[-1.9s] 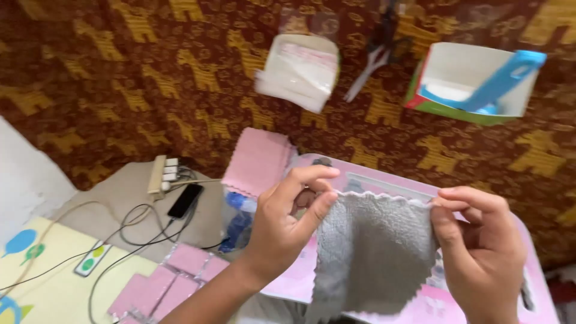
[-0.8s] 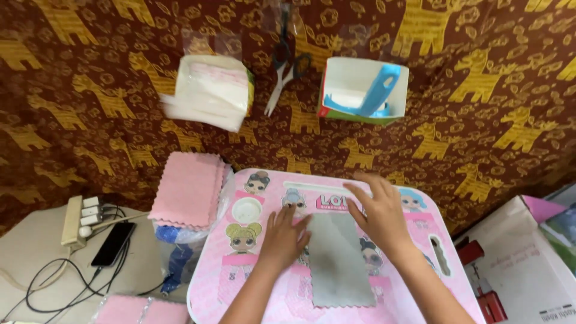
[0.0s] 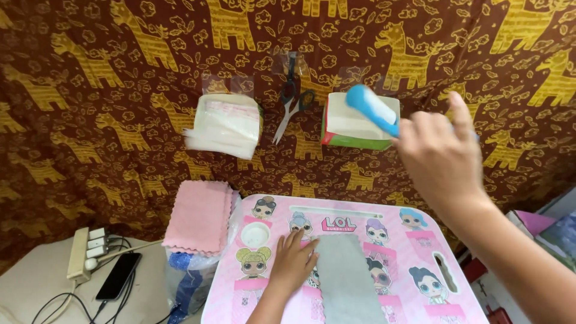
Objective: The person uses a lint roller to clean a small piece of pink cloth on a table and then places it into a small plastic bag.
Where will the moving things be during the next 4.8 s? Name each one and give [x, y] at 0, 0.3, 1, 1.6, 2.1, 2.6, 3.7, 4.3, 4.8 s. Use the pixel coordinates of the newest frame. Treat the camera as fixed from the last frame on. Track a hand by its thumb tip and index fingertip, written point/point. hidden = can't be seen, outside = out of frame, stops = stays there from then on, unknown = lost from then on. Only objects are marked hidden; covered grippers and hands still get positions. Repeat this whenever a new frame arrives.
blue lint roller: [381, 113] [416, 252] [336, 248] outside [342, 262] outside hidden [358, 265] [368, 321]
left hand: [317, 254]/[317, 241] [316, 255]/[316, 240] [304, 245]/[304, 228] [316, 255]/[314, 240] [307, 249]/[311, 237] [315, 253]/[315, 240] stops
right hand: [404, 130]/[415, 129] [448, 297]/[447, 261] [346, 261]/[338, 253] outside [352, 280]/[343, 270] outside unknown

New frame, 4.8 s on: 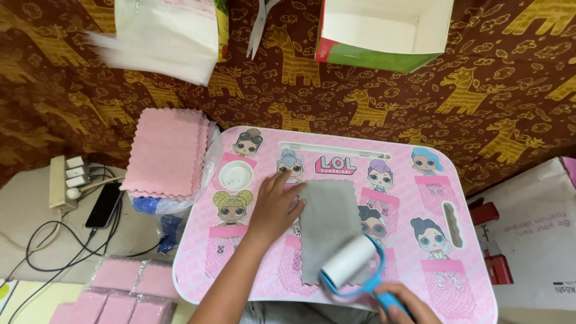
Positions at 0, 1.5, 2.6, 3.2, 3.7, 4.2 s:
blue lint roller: [356, 272] [331, 223] [343, 251] [341, 204] [359, 271] [320, 209]
left hand: [304, 201]/[304, 185] [288, 193]/[295, 178] [301, 203]/[300, 183] [300, 200]/[302, 184] [301, 199]/[302, 183] [287, 191]/[292, 175]
right hand: [391, 305]/[376, 291] [347, 253]/[340, 237] [359, 288]/[352, 269] [339, 232]/[337, 214] [372, 313]/[365, 296] [336, 233]/[323, 222]

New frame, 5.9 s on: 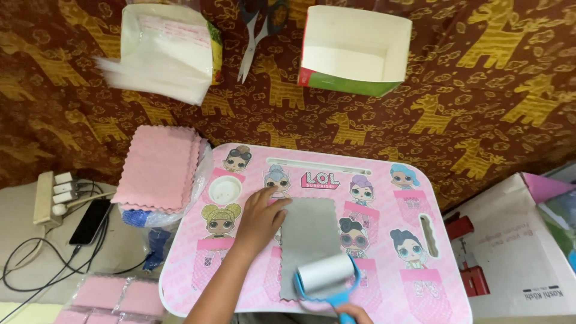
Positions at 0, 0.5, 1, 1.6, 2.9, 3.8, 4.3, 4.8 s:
blue lint roller: hidden [312, 222] [323, 237] [336, 255] [349, 312] [337, 251] [328, 212] [354, 316]
left hand: [284, 213]/[289, 201] [276, 209]/[283, 189] [289, 216]/[293, 204] [287, 216]/[287, 205] [285, 216]/[288, 206] [285, 213]/[287, 200] [285, 217]/[286, 202] [289, 216]/[293, 205]

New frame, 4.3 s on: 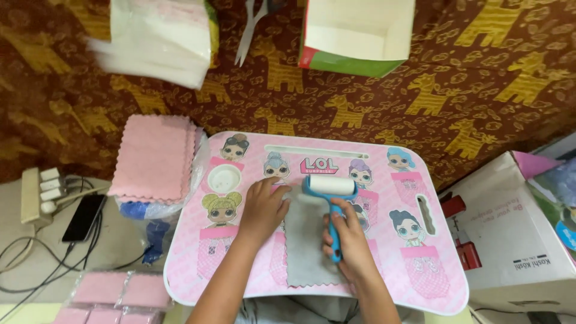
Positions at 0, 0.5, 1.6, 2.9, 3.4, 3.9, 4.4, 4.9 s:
blue lint roller: [331, 195] [357, 297] [350, 291] [392, 258] [383, 16] [367, 49] stops
right hand: [334, 215]/[331, 200] [368, 319]/[361, 305] [369, 313]/[359, 301] [413, 313]/[420, 285] [423, 78]/[416, 41] [351, 107]/[322, 100] [341, 197]/[338, 187] [341, 196]/[339, 191]

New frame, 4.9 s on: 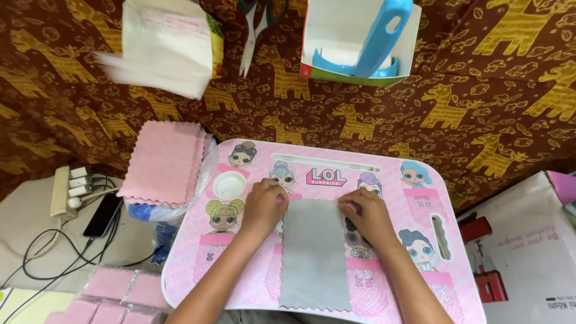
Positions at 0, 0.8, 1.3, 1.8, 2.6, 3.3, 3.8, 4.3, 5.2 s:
pink and grey cloth with scalloped edges: [314, 253] [323, 237] [324, 234] [323, 248] [325, 253] [325, 253] [311, 231] [306, 230] [301, 233]
left hand: [284, 202]/[286, 202] [292, 190]/[295, 188] [293, 202]/[297, 199] [290, 263]/[293, 258] [289, 276]/[293, 274] [291, 275]/[296, 271] [279, 224]/[284, 215] [286, 237]/[287, 211] [284, 237]/[283, 212]
right hand: [341, 208]/[339, 203] [354, 193]/[350, 182] [360, 207]/[357, 207] [362, 266]/[351, 267] [365, 277]/[352, 278] [357, 268]/[351, 271] [357, 227]/[348, 218] [358, 219]/[351, 213] [344, 114]/[321, 93]

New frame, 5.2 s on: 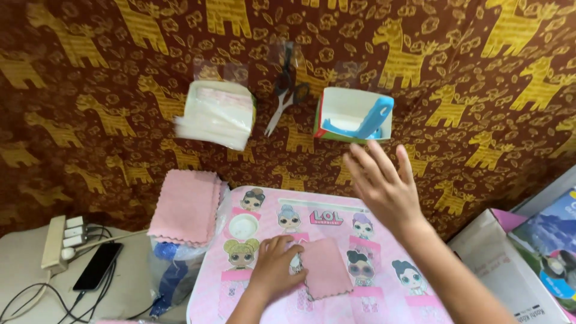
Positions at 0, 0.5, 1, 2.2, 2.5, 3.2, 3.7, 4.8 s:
blue lint roller: [362, 124] [369, 96] [385, 278] [368, 308] [330, 287] [327, 288] [353, 305] [350, 315]
left hand: [305, 273]/[301, 251] [306, 274]/[299, 251] [305, 277]/[300, 253] [302, 269]/[302, 247] [300, 266]/[301, 245] [299, 262]/[300, 242] [304, 267]/[302, 246] [301, 268]/[301, 247]
right hand: [360, 167]/[347, 153] [399, 117]/[409, 117] outside/[406, 298] outside/[387, 314] [366, 285]/[351, 283] [363, 288]/[348, 283] [383, 323]/[371, 308] outside

